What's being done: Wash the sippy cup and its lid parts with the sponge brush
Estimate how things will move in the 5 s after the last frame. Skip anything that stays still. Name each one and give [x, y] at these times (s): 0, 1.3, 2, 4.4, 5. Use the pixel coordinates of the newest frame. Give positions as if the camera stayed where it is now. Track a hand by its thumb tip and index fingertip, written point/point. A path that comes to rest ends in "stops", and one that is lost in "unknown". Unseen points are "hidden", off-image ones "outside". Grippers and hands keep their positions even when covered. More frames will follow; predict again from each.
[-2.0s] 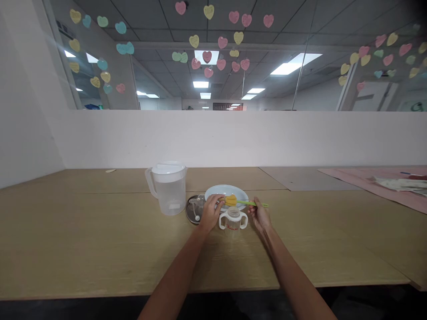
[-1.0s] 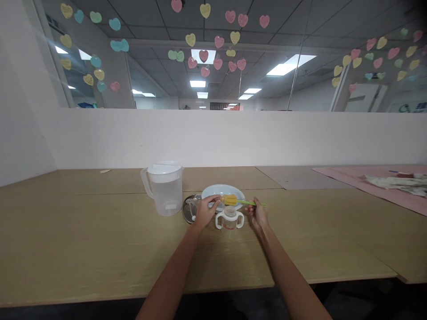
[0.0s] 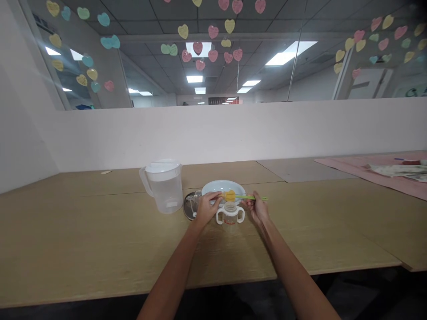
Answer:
left hand: [221, 198]/[224, 194] [220, 198]/[222, 195] [219, 197]/[221, 194] [219, 194]/[218, 190] [217, 193]/[217, 188]

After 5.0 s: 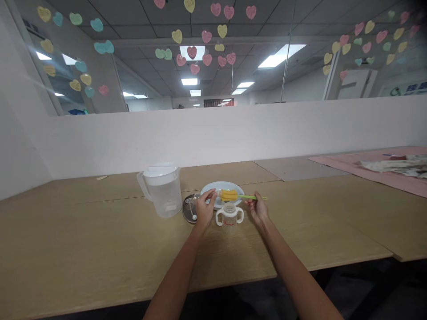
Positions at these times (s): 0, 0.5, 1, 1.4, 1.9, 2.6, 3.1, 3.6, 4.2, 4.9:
yellow sponge brush with green handle: [242, 195] [243, 195] [241, 197] [242, 197] [235, 201] [233, 201] [232, 200] [232, 199] stops
clear spout lid piece: [218, 194] [202, 196] hidden hidden hidden hidden hidden hidden hidden hidden
white screw ring collar: [227, 202] [227, 202] [227, 202] [227, 202] [221, 202] [213, 202] [209, 201] [209, 197] [220, 197] [224, 199]
left hand: [216, 194]/[216, 190] [204, 194]/[205, 190] [198, 205]/[198, 196] [202, 200]/[206, 193] [215, 202]/[217, 199] [215, 202]/[214, 200] [213, 201]/[210, 197] [212, 200]/[208, 190] [220, 202]/[220, 191] [225, 203]/[211, 183]

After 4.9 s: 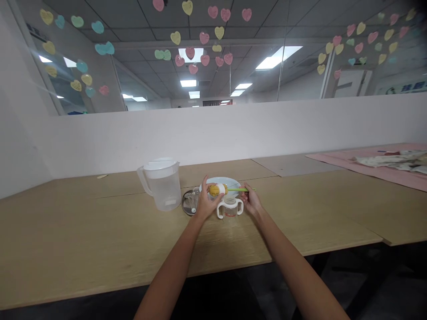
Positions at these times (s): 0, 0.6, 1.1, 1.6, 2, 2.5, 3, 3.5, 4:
yellow sponge brush with green handle: [230, 189] [233, 189] [235, 189] [243, 185] [239, 185] [234, 183] stops
white screw ring collar: [221, 189] [221, 189] [222, 189] [209, 189] stops
left hand: [222, 194]/[208, 175] [223, 195]/[209, 176] [224, 194]/[209, 174] [213, 192]/[202, 173] [213, 193]/[207, 175] [212, 193]/[215, 180] stops
right hand: [244, 181]/[242, 188] [250, 180]/[247, 188] [253, 181]/[251, 189] [259, 180]/[258, 189] [257, 179]/[254, 187] [253, 178]/[249, 185] stops

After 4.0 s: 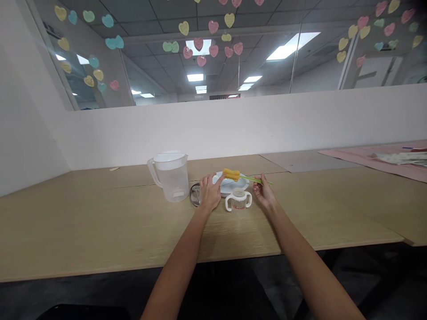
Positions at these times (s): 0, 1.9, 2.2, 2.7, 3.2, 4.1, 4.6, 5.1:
yellow sponge brush with green handle: [242, 177] [246, 178] [245, 178] [251, 171] [244, 180] [242, 180] hidden hidden
sippy cup with white handles: [238, 199] [238, 199] [238, 199] [232, 189] [216, 181] [212, 184] stops
white screw ring collar: [216, 180] [207, 193] [204, 197] [204, 197] hidden hidden hidden hidden
left hand: [217, 186]/[224, 174] [210, 191]/[205, 187] [231, 195]/[228, 186] [239, 193]/[226, 176] [224, 183]/[216, 172] [220, 186]/[220, 176] [222, 187]/[223, 177] [224, 189]/[224, 177]

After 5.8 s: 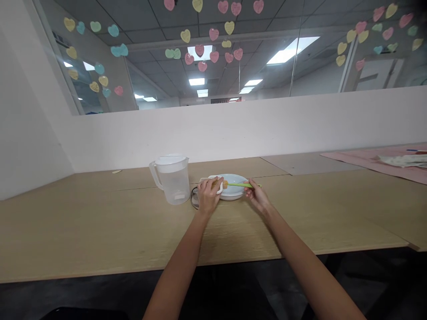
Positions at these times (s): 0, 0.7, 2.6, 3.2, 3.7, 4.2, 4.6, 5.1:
yellow sponge brush with green handle: [234, 185] [242, 182] hidden [276, 189] [267, 200] [262, 194] [272, 202] [241, 226]
left hand: [220, 190]/[223, 178] [215, 189]/[219, 178] [220, 185]/[208, 175] [220, 185]/[208, 175] [221, 186]/[209, 175] [220, 186]/[207, 175] stops
right hand: [248, 177]/[246, 183] [261, 178]/[260, 184] unknown

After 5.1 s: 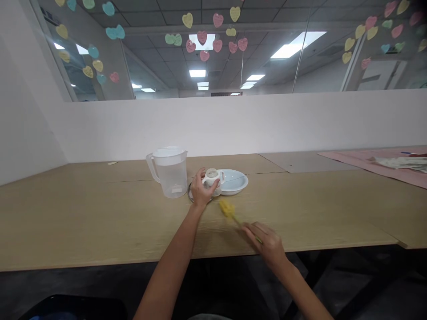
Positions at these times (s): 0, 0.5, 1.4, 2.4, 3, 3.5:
yellow sponge brush with green handle: [237, 221] [228, 231] [262, 203] [297, 201] [244, 224] [237, 205]
right hand: [249, 229]/[243, 227] [250, 252]/[240, 246] [269, 206]/[266, 207] [311, 202]/[315, 213] [256, 234]/[252, 230] [247, 198]/[246, 202]

